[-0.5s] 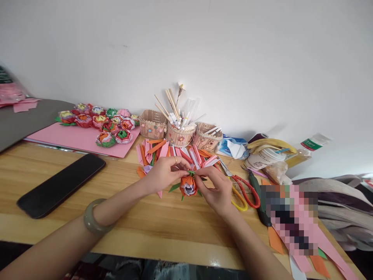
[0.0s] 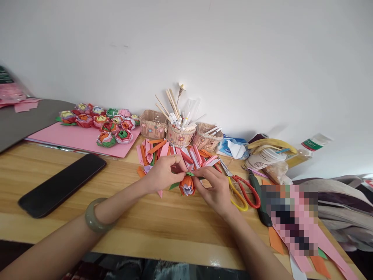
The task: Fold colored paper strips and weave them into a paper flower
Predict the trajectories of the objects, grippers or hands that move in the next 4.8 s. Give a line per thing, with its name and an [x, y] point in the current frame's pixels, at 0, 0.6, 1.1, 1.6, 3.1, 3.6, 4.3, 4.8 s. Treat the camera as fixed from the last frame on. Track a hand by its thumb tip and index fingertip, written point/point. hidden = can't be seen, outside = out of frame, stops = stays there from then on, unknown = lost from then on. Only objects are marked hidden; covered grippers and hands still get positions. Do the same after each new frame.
orange and lilac paper flower with green leaves: [186, 184] [188, 171] [188, 171] [189, 170] [190, 179] [190, 179] [191, 182] [190, 190]
left hand: [185, 173]/[184, 173] [187, 166]/[188, 169] [184, 164]/[184, 167] [185, 159]/[182, 162] [187, 171]/[188, 171] [187, 171]/[187, 174] [187, 171]/[187, 172] [192, 175]/[189, 172]
right hand: [196, 178]/[193, 178] [193, 171]/[193, 179] [188, 176]/[193, 183] [203, 165]/[201, 167] [194, 174]/[191, 169] [193, 173]/[191, 169] [193, 174]/[194, 174] [192, 175]/[194, 176]

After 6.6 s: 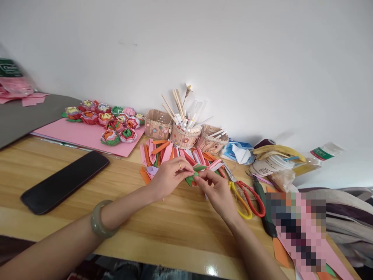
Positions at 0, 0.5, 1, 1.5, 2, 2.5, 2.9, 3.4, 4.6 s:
orange and lilac paper flower with green leaves: [194, 176] [193, 172] [189, 171] [188, 183] [189, 181] [197, 186] [195, 188] [196, 186] [192, 188]
left hand: [192, 172]/[193, 175] [188, 165]/[187, 168] [192, 161]/[185, 165] [191, 170]/[187, 175] [190, 166]/[187, 170] [194, 174]/[190, 172] [192, 178]/[196, 175] [194, 179]/[196, 177] [194, 177]/[190, 177]
right hand: [196, 176]/[196, 183] [193, 180]/[198, 186] [209, 173]/[206, 169] [196, 183]/[190, 178] [196, 188]/[191, 186] [200, 175]/[197, 169] [197, 179]/[196, 173] [199, 176]/[200, 172] [199, 178]/[200, 180]

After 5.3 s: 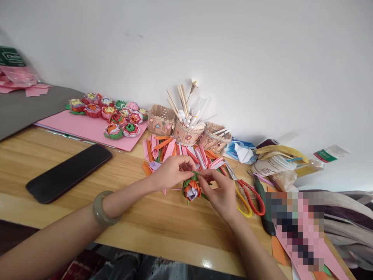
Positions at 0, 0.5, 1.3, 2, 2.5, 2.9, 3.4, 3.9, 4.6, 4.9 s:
orange and lilac paper flower with green leaves: [192, 189] [194, 184] [194, 173] [193, 170] [190, 172] [195, 181] [194, 178] [195, 178] [195, 182] [196, 189]
left hand: [195, 174]/[195, 173] [194, 173]/[191, 172] [194, 165]/[193, 169] [190, 159]/[189, 162] [195, 159]/[192, 162] [197, 172]/[198, 166] [195, 173]/[197, 173] [196, 175]/[197, 174] [198, 175]/[192, 175] [199, 177]/[194, 174]
right hand: [200, 177]/[198, 177] [202, 175]/[200, 175] [199, 173]/[198, 182] [195, 176]/[199, 185] [209, 169]/[205, 164] [203, 174]/[199, 167] [200, 179]/[197, 170] [200, 179]/[199, 173] [202, 177]/[202, 178] [199, 173]/[201, 177]

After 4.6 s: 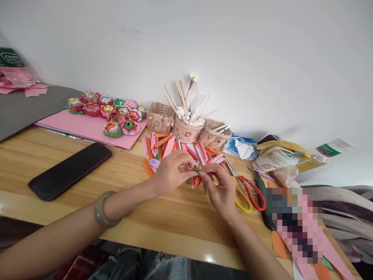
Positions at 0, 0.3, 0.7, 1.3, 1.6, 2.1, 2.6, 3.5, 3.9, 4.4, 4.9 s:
orange and lilac paper flower with green leaves: [194, 178] [195, 185] [191, 185] [193, 183] [189, 179] [193, 179] [195, 167] [193, 166] [193, 177] [195, 174] [197, 173]
left hand: [197, 171]/[191, 171] [198, 174]/[193, 170] [196, 174]/[193, 170] [193, 171]/[192, 169] [193, 167]/[190, 168] [197, 165]/[198, 164] [193, 161]/[193, 165] [192, 154]/[187, 158] [195, 161]/[192, 163] [198, 169]/[199, 160] [197, 169]/[199, 170]
right hand: [201, 174]/[201, 174] [198, 169]/[200, 174] [196, 172]/[198, 173] [200, 172]/[199, 171] [197, 172]/[197, 172] [202, 174]/[196, 172] [198, 170]/[199, 179] [208, 167]/[208, 175] [203, 170]/[199, 166] [204, 173]/[200, 164] [206, 172]/[203, 165]

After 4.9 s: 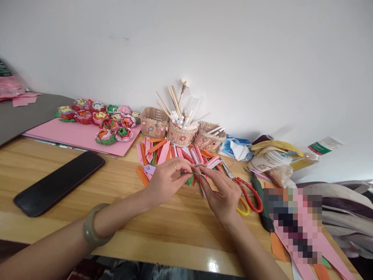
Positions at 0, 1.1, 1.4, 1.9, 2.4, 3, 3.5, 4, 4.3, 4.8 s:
orange and lilac paper flower with green leaves: [191, 178] [187, 190] [187, 187] [191, 190] [196, 176] [191, 176] [193, 169] [192, 181] [191, 181] [187, 183]
left hand: [191, 174]/[193, 174] [189, 175]/[189, 175] [190, 174]/[188, 172] [191, 169]/[194, 167] [191, 170]/[191, 172] [183, 164]/[186, 169] [184, 157]/[182, 159] [190, 169]/[191, 167] [191, 170]/[189, 167] [188, 172]/[189, 170]
right hand: [201, 176]/[197, 169] [197, 179]/[193, 179] [195, 177]/[195, 176] [199, 178]/[196, 179] [201, 173]/[199, 173] [197, 173]/[199, 179] [204, 169]/[204, 175] [196, 171]/[193, 173] [196, 171]/[192, 168] [191, 174]/[191, 171]

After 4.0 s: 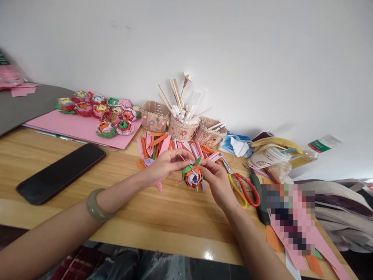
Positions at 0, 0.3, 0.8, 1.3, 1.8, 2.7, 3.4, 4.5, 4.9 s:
orange and lilac paper flower with green leaves: [192, 175] [192, 175] [187, 177] [185, 178] [188, 182] [187, 178] [188, 168] [183, 163] [188, 173]
left hand: [191, 162]/[192, 161] [192, 164]/[190, 161] [189, 166]/[190, 164] [188, 165]/[188, 166] [193, 168]/[186, 171] [189, 165]/[190, 163] [190, 179]/[196, 159] [186, 151]/[188, 155] [190, 156]/[189, 160]
right hand: [197, 165]/[194, 167] [197, 165]/[192, 162] [192, 168]/[191, 166] [191, 168]/[191, 173] [192, 169]/[194, 173] [194, 169]/[192, 170] [197, 165]/[195, 170] [191, 171]/[194, 176] [197, 166]/[194, 161]

